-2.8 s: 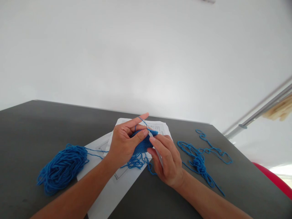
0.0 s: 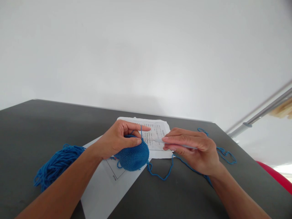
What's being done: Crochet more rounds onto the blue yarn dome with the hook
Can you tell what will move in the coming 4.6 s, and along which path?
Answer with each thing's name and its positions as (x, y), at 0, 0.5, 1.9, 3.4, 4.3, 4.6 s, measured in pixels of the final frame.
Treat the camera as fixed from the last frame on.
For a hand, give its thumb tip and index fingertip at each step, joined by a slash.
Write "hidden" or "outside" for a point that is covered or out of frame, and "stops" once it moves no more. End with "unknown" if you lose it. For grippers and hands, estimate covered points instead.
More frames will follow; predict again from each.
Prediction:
blue crocheted yarn dome: (134, 154) (132, 156) (146, 146) (144, 148) (143, 141) (143, 139)
grey crochet hook: (174, 144) (175, 146) (165, 133) (174, 138) (171, 140) (165, 138)
left hand: (145, 140)/(151, 128) (145, 142)/(151, 132) (153, 135)/(152, 126) (152, 137)/(150, 122) (146, 131)/(146, 118) (146, 130)/(146, 116)
right hand: (170, 147)/(162, 140) (170, 149)/(162, 142) (167, 131)/(160, 129) (172, 139)/(165, 135) (166, 140)/(158, 134) (160, 140)/(154, 134)

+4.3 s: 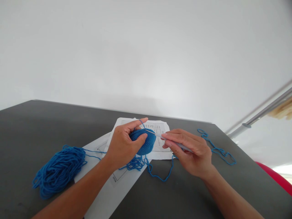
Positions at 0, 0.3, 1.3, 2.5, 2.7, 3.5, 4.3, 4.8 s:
blue crocheted yarn dome: (143, 142) (143, 140) (142, 142) (139, 145) (139, 143) (136, 141) (138, 139) (140, 142)
grey crochet hook: (171, 142) (165, 140) (155, 142) (154, 143) (154, 142) (155, 142) (151, 141) (150, 142)
left hand: (146, 132)/(146, 119) (146, 131)/(146, 118) (151, 128)/(146, 116) (146, 128)/(145, 114) (147, 129)/(143, 115) (142, 128)/(142, 118) (141, 127)/(137, 109) (148, 130)/(144, 112)
right hand: (166, 142)/(159, 136) (160, 141)/(154, 136) (155, 148)/(151, 138) (158, 154)/(150, 142) (158, 152)/(151, 140) (162, 153)/(149, 142) (154, 151)/(146, 141) (152, 152)/(146, 140)

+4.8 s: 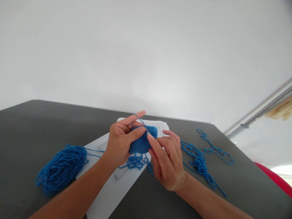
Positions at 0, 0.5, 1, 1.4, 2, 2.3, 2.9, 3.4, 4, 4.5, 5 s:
blue crocheted yarn dome: (141, 141) (139, 143) (138, 142) (137, 143) (140, 149) (143, 145) (146, 144) (147, 147) (146, 144) (143, 145) (143, 148)
grey crochet hook: (151, 140) (155, 140) (156, 140) (157, 141) (176, 143) (166, 136) (162, 135) (167, 141) (164, 147) (159, 145) (159, 149)
left hand: (149, 129)/(146, 113) (146, 128)/(144, 113) (146, 128)/(144, 114) (146, 130)/(144, 118) (147, 137)/(151, 126) (148, 133)/(150, 120) (152, 132)/(149, 119) (154, 134)/(152, 121) (156, 131)/(150, 119) (155, 132)/(151, 120) (153, 135)/(152, 121)
right hand: (153, 149)/(147, 138) (157, 151)/(153, 137) (162, 148)/(153, 139) (164, 151)/(152, 143) (173, 143)/(165, 139) (170, 131)/(161, 132) (171, 127)/(158, 130) (156, 143)/(160, 136) (157, 144)/(153, 137) (160, 149)/(148, 144) (157, 155)/(153, 144)

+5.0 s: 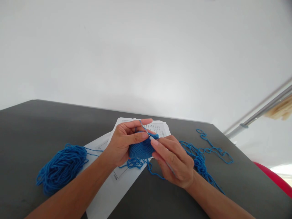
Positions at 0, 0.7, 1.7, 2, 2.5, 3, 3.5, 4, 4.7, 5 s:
blue crocheted yarn dome: (142, 147) (141, 147) (136, 151) (136, 152) (135, 153) (139, 150) (149, 145) (148, 147) (145, 150) (144, 151)
grey crochet hook: (157, 147) (173, 141) (173, 143) (175, 143) (174, 146) (169, 135) (167, 133) (167, 134) (171, 137) (173, 139)
left hand: (152, 134)/(152, 120) (150, 134)/(150, 124) (147, 140)/(148, 133) (147, 142)/(148, 136) (147, 145)/(147, 141) (148, 139)/(146, 137) (158, 136)/(154, 135) (157, 137)/(153, 131) (156, 141)/(153, 130) (155, 141)/(153, 132)
right hand: (156, 153)/(152, 143) (164, 141)/(162, 136) (167, 146)/(162, 142) (167, 145)/(165, 141) (168, 148)/(163, 146) (170, 132)/(166, 132) (165, 132)/(163, 129) (165, 133)/(163, 130) (167, 139)/(165, 134) (168, 142)/(166, 138)

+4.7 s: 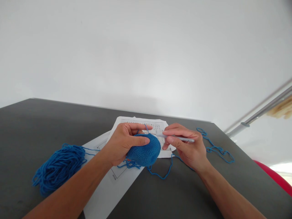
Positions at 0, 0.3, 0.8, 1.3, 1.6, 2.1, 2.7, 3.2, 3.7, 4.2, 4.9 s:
blue crocheted yarn dome: (144, 151) (143, 151) (143, 150) (142, 148) (143, 144) (142, 141) (145, 141) (145, 142) (141, 141) (142, 140) (142, 143)
grey crochet hook: (172, 137) (174, 139) (175, 140) (175, 140) (173, 140) (168, 141) (163, 141) (163, 139) (156, 141) stops
left hand: (155, 141)/(152, 129) (154, 141)/(152, 131) (153, 140)/(151, 130) (152, 140)/(151, 130) (150, 136)/(149, 127) (149, 133)/(149, 125) (150, 132)/(151, 122) (150, 130)/(147, 116) (149, 127)/(146, 114) (151, 127)/(146, 113) (151, 127)/(148, 113)
right hand: (167, 139)/(165, 134) (169, 141)/(166, 137) (168, 142)/(166, 138) (167, 142)/(164, 138) (165, 141)/(161, 138) (160, 140)/(157, 137) (156, 141)/(152, 133) (159, 141)/(155, 134) (156, 147)/(151, 138) (158, 149)/(152, 139) (157, 153)/(152, 141)

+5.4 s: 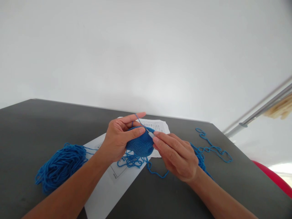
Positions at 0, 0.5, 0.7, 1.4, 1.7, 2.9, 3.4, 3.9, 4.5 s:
blue crocheted yarn dome: (140, 142) (139, 139) (138, 139) (142, 141) (144, 140) (139, 142) (141, 145) (140, 150) (136, 154)
grey crochet hook: (156, 140) (156, 138) (157, 140) (167, 134) (165, 138) (153, 144) (169, 141) (172, 139) (175, 142)
left hand: (148, 128)/(146, 113) (146, 126)/(143, 113) (144, 129)/(143, 116) (148, 132)/(149, 123) (151, 130)/(148, 118) (149, 130)/(148, 118) (148, 128)/(147, 119) (148, 135)/(149, 126) (146, 141)/(149, 133)
right hand: (160, 147)/(151, 140) (162, 146)/(154, 141) (163, 146)/(154, 142) (165, 129)/(163, 131) (158, 134)/(155, 132) (151, 155)/(146, 145) (159, 142)/(158, 136) (165, 142)/(163, 137) (166, 146)/(164, 141)

